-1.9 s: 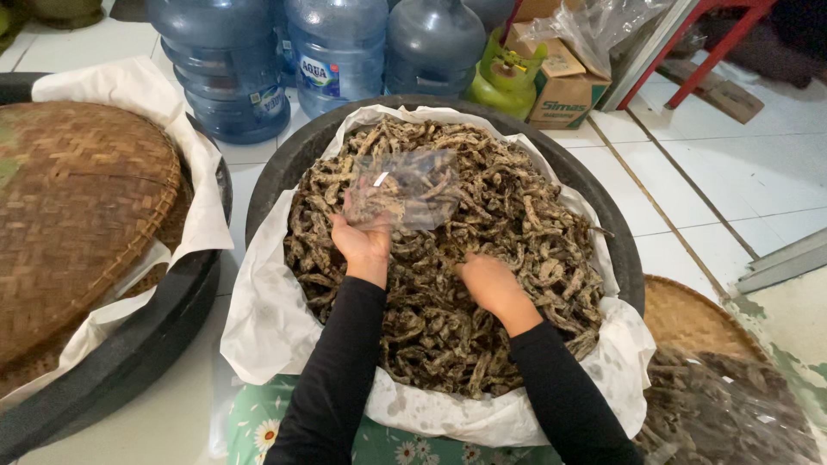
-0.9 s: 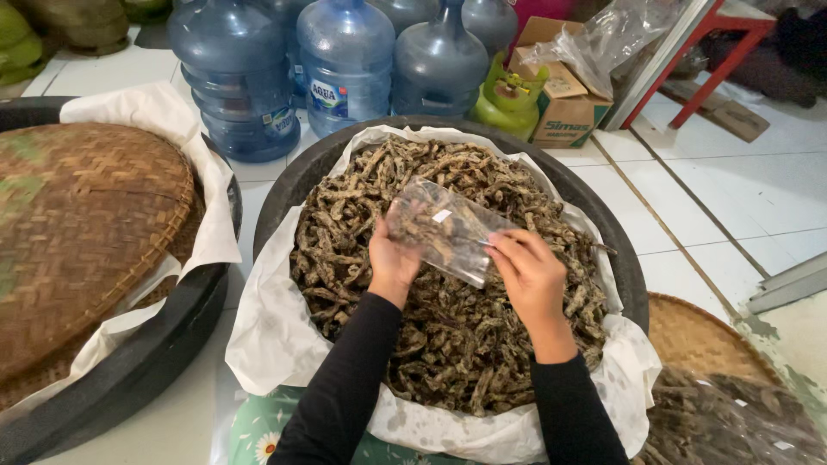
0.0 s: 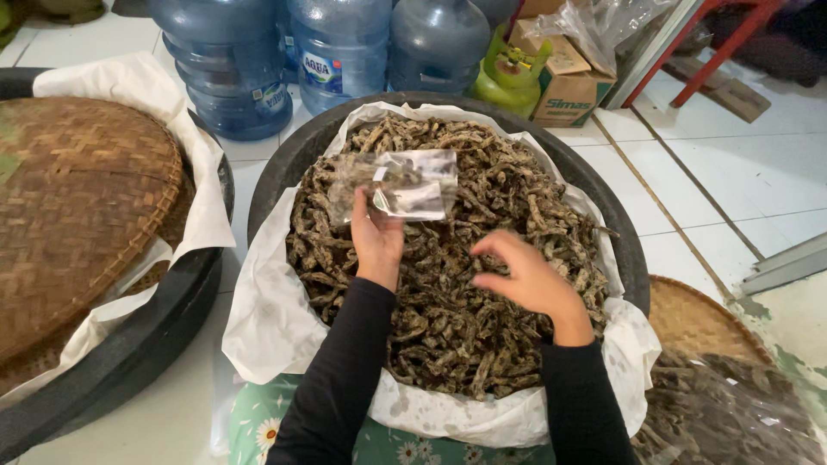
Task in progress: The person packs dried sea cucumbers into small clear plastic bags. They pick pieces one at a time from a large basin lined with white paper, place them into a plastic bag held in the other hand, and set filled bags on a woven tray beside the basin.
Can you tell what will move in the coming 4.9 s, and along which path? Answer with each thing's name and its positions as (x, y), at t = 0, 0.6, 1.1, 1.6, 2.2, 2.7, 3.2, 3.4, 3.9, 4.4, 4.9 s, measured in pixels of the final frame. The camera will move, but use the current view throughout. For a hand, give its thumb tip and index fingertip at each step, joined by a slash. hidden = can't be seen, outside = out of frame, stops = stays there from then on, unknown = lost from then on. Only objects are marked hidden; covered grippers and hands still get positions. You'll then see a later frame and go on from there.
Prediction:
small clear plastic bag: (398, 185) (413, 189) (416, 190) (406, 191) (404, 190) (393, 194) (391, 195) (392, 195) (394, 194) (394, 187) (388, 185)
small bunch of dried sea cucumbers: hidden hidden (534, 191) (433, 188) (433, 202) hidden hidden hidden hidden hidden hidden
left hand: (358, 193)/(370, 186) (362, 193)/(385, 182) (365, 193)/(391, 179) (372, 200)/(394, 182) (363, 195)/(387, 176) (345, 193)/(372, 179) (343, 193)/(366, 181) (346, 189)/(367, 178) (349, 188)/(370, 174) (351, 185)/(370, 175) (345, 183)/(365, 169)
right hand: (471, 285)/(468, 251) (470, 371)/(455, 333) (519, 211)/(546, 178) (450, 195)/(447, 149) (451, 225)/(453, 195) (454, 204)/(460, 196) (420, 231)/(417, 204) (430, 217)/(418, 202) (430, 201)/(430, 189) (434, 186)/(439, 165) (437, 195)/(424, 170)

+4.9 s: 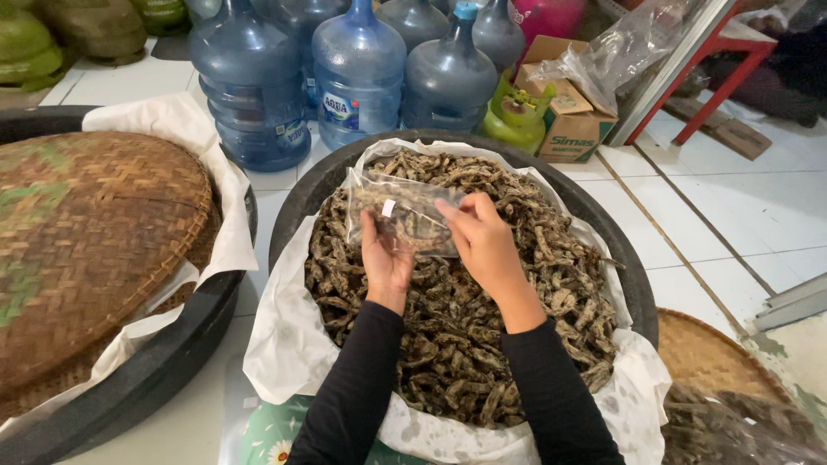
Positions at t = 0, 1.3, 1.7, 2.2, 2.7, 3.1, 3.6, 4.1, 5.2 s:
small clear plastic bag: (404, 214) (385, 211) (369, 203) (399, 208) (404, 220) (403, 214) (414, 216) (408, 209) (462, 225)
small bunch of dried sea cucumbers: hidden hidden hidden (507, 194) (460, 212) (444, 208) hidden hidden hidden
left hand: (363, 212)/(382, 200) (348, 213)/(366, 198) (339, 214)/(356, 201) (367, 219)/(388, 208) (388, 222)/(409, 208) (376, 221)/(395, 206) (410, 219)/(419, 207) (364, 215)/(408, 202) (443, 237)/(455, 229)
right hand: (450, 225)/(439, 202) (453, 226)/(434, 206) (415, 282)/(401, 247) (503, 199)/(515, 174) (450, 218)/(470, 195) (459, 215)/(461, 199) (469, 219)/(467, 202) (454, 229)/(451, 199) (495, 268)/(482, 222)

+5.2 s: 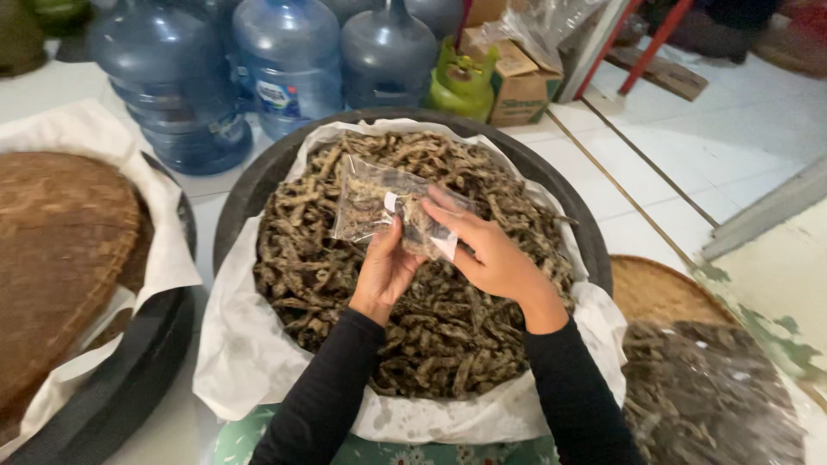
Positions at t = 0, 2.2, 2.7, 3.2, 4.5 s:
small clear plastic bag: (398, 209) (726, 319) (727, 324) (770, 342) hidden
right hand: (440, 247)/(419, 203) (732, 319)/(750, 296) (741, 329)/(756, 309) (668, 271)/(693, 245) (517, 199)/(544, 178)

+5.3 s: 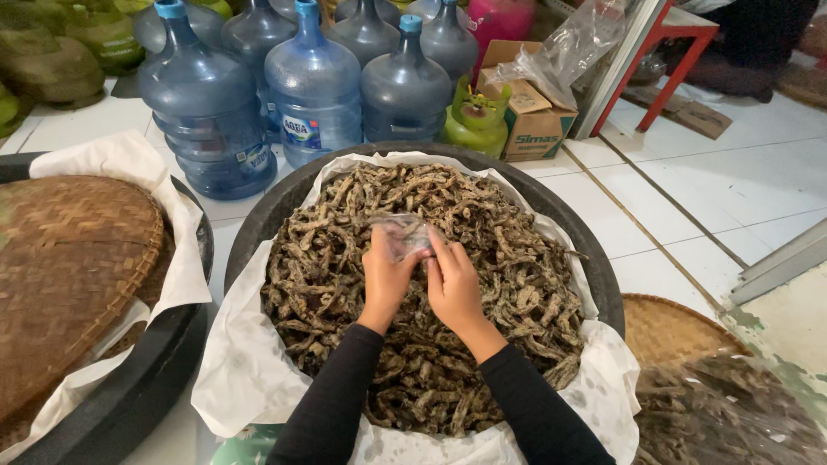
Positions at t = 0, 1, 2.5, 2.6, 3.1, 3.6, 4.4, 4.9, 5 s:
small clear plastic bag: (403, 238) (484, 228) (414, 246) (420, 251) (421, 249) (423, 242) (417, 238) (401, 228) (400, 226)
small bunch of dried sea cucumbers: hidden hidden hidden hidden hidden (529, 175) (422, 238) (397, 241) (394, 241)
left hand: (423, 249)/(400, 236) (469, 290)/(477, 263) (350, 234)/(371, 234) (357, 236)/(375, 235) (363, 240)/(388, 244) (360, 243)/(393, 238) (357, 253)/(401, 237) (333, 240)/(369, 221) (335, 240)/(369, 221)
right hand: (429, 260)/(429, 227) (484, 231)/(507, 202) (505, 250)/(517, 220) (496, 253)/(517, 213) (507, 253)/(515, 214) (521, 200)/(525, 178) (441, 222)/(442, 199) (459, 238)/(498, 186) (451, 239)/(488, 191)

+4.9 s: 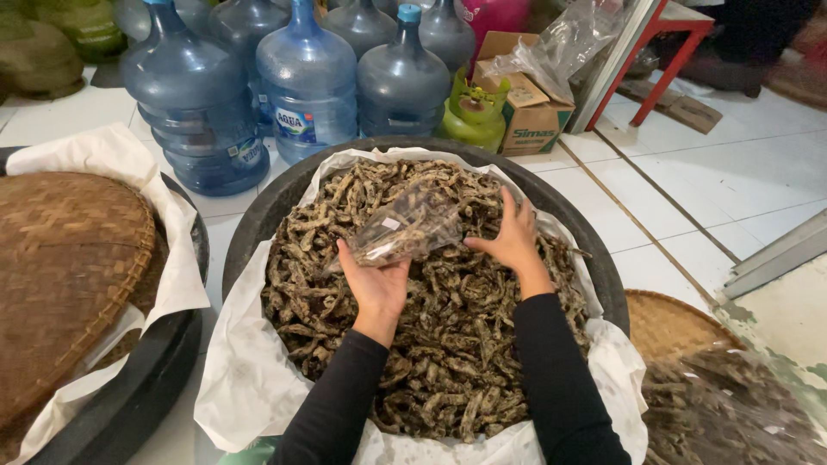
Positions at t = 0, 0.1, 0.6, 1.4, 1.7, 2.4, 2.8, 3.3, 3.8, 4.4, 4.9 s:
small clear plastic bag: (407, 229) (406, 226) (411, 231) (414, 230) (408, 232) (403, 233) (403, 232) (396, 235) (377, 237) (366, 239) (376, 243)
small bunch of dried sea cucumbers: hidden hidden hidden (470, 178) (446, 196) (451, 201) (432, 215) (426, 225) hidden hidden hidden
left hand: (338, 242)/(373, 221) (339, 241)/(373, 221) (342, 242)/(376, 223) (348, 244)/(385, 223) (336, 247)/(375, 223) (325, 248)/(371, 220) (328, 250)/(374, 220) (323, 251)/(372, 217) (320, 243)/(343, 217) (332, 229)/(349, 218) (341, 230)/(363, 222)
right hand: (465, 238)/(505, 184) (456, 238)/(494, 189) (481, 236)/(488, 205) (463, 207)/(477, 177) (465, 218)/(458, 187) (480, 207)/(480, 194) (466, 220)/(463, 207) (451, 236)/(450, 220) (422, 247)/(426, 226) (394, 247)/(390, 239) (413, 252)/(393, 231)

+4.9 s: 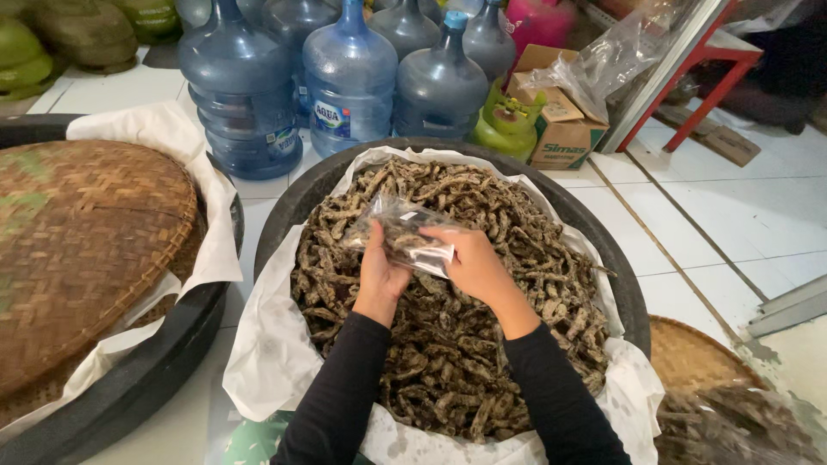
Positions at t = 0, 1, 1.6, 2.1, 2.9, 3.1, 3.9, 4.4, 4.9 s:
small clear plastic bag: (407, 238) (383, 226) (383, 228) (391, 226) (386, 223) (390, 219) (384, 220) (382, 216) (405, 220)
dried sea cucumber piece: hidden (452, 272) (436, 245) hidden hidden hidden hidden hidden hidden
left hand: (374, 222)/(395, 216) (339, 219)/(359, 202) (341, 221)/(359, 209) (355, 223)/(375, 213) (366, 214)/(380, 205) (363, 215)/(380, 204) (354, 212)/(371, 196) (358, 210)/(376, 196) (381, 220)/(397, 210)
right hand: (444, 250)/(426, 227) (457, 259)/(460, 255) (449, 249)/(446, 226) (444, 244)/(453, 238) (414, 250)/(416, 232) (427, 247)/(414, 233) (422, 261)/(411, 258) (439, 248)/(404, 220) (456, 256)/(425, 209)

